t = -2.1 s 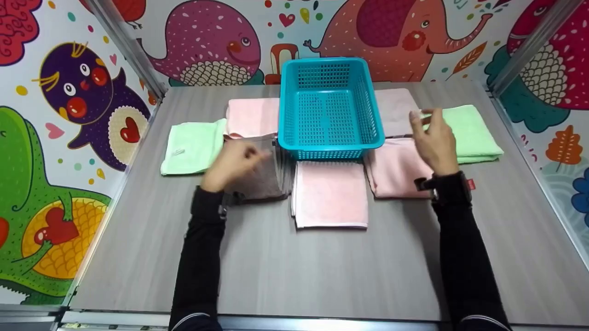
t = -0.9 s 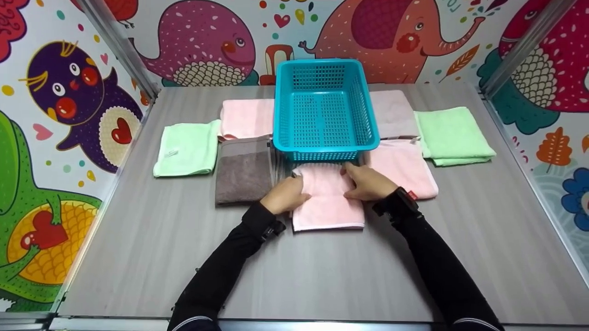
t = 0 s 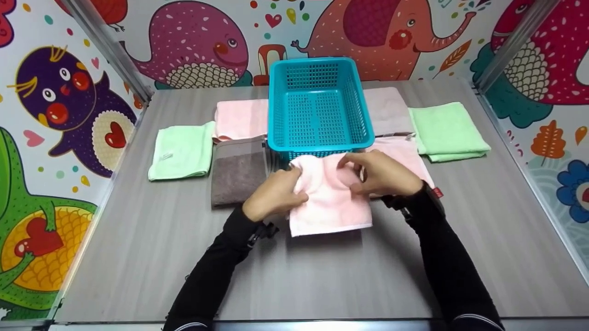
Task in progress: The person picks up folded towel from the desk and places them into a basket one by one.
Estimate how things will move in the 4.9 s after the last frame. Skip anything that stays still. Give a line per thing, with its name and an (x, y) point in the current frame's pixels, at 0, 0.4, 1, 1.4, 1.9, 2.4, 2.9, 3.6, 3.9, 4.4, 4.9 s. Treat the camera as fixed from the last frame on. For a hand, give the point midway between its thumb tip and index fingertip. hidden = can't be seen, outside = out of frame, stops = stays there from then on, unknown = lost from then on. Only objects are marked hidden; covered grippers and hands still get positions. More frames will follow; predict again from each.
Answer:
pink towel with white trim: (329, 194) (324, 154) (317, 115) (318, 126) (315, 129) stops
left hand: (303, 192) (297, 144) (293, 105) (292, 119) (296, 132) (296, 140) (297, 140) (264, 122) (218, 172) (228, 183) (228, 179)
right hand: (344, 184) (339, 143) (333, 107) (335, 127) (336, 139) (337, 140) (336, 140) (339, 112) (362, 114) (363, 119) (364, 119)

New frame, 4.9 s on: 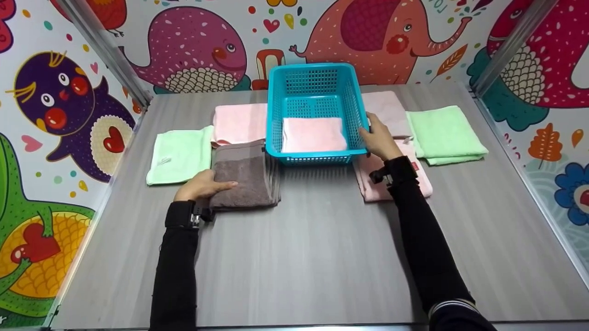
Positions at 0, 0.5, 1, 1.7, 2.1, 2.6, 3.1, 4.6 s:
gray-brown folded towel: (245, 175) (243, 172) (239, 155) (260, 124) (274, 114) (305, 105) (307, 104) (313, 126)
left hand: (226, 183) (228, 178) (224, 160) (251, 123) (265, 114) (296, 104) (295, 109) (302, 139)
right hand: (362, 123) (362, 123) (362, 124) (362, 124) (365, 117) (326, 105) (327, 97) (333, 138)

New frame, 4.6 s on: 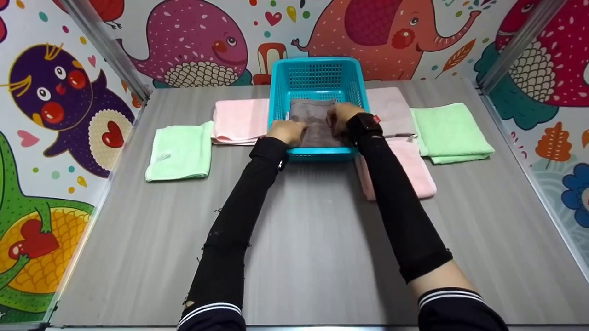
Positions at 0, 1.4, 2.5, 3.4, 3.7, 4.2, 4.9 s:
light green towel with tag: (179, 152) (179, 152) (179, 152) (188, 158) (195, 165) (213, 179) (253, 195)
left hand: (303, 136) (305, 134) (242, 104) (169, 173) (175, 178) (193, 199) (233, 213)
right hand: (335, 135) (335, 136) (356, 100) (364, 112) stops

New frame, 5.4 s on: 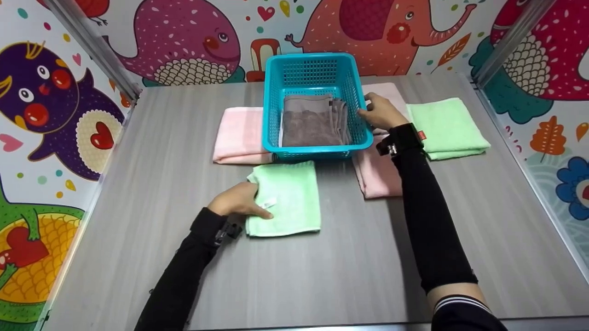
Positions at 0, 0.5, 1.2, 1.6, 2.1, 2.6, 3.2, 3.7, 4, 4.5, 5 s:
light green towel with tag: (284, 199) (299, 198) (306, 199) (308, 200) (307, 200) (313, 186) (313, 149) (311, 108) (311, 112) (312, 119) (312, 121)
left hand: (263, 214) (279, 214) (285, 215) (286, 215) (285, 214) (288, 203) (291, 166) (289, 121) (290, 124) (291, 127) (300, 128)
right hand: (359, 110) (374, 116) (336, 190) (328, 197) (331, 198) (340, 181) (344, 144) (338, 105) (335, 111) (337, 122) (328, 112)

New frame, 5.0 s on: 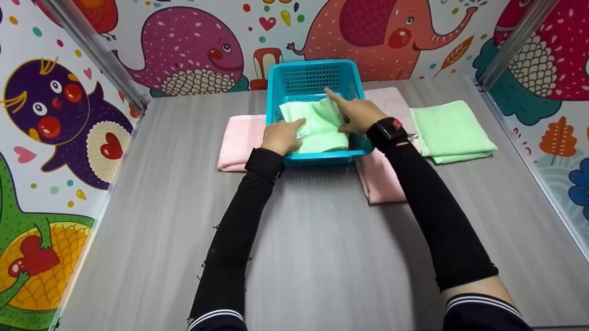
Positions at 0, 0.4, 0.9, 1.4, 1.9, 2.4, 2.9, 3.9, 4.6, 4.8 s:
pink folded towel: (241, 142) (241, 142) (241, 142) (241, 142) (241, 142) (241, 142) (246, 143) (246, 201) (305, 206) (314, 206)
left hand: (303, 134) (304, 137) (306, 139) (305, 138) (293, 118) (224, 136) (232, 149) (227, 210) (285, 216) (294, 216)
right hand: (330, 118) (329, 131) (332, 136) (332, 135) (347, 113) (358, 107) stops

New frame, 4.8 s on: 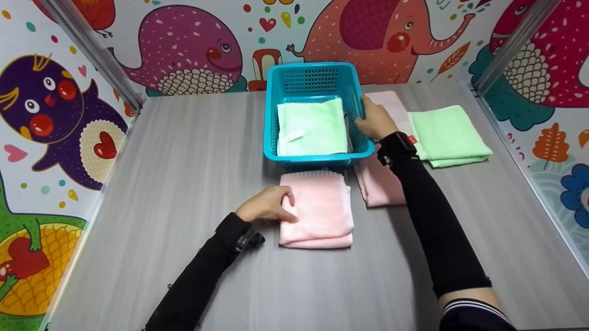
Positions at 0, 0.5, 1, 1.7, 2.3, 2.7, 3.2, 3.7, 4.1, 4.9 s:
pink folded towel: (316, 210) (316, 209) (317, 209) (317, 210) (317, 212) (321, 210) (322, 133) (321, 125) stops
left hand: (292, 218) (293, 218) (293, 218) (293, 218) (294, 220) (295, 220) (294, 143) (297, 128) (300, 135) (300, 139)
right hand: (359, 109) (376, 119) (353, 191) (332, 194) (330, 204) (333, 203) (335, 130) (334, 122) (336, 131) (340, 129)

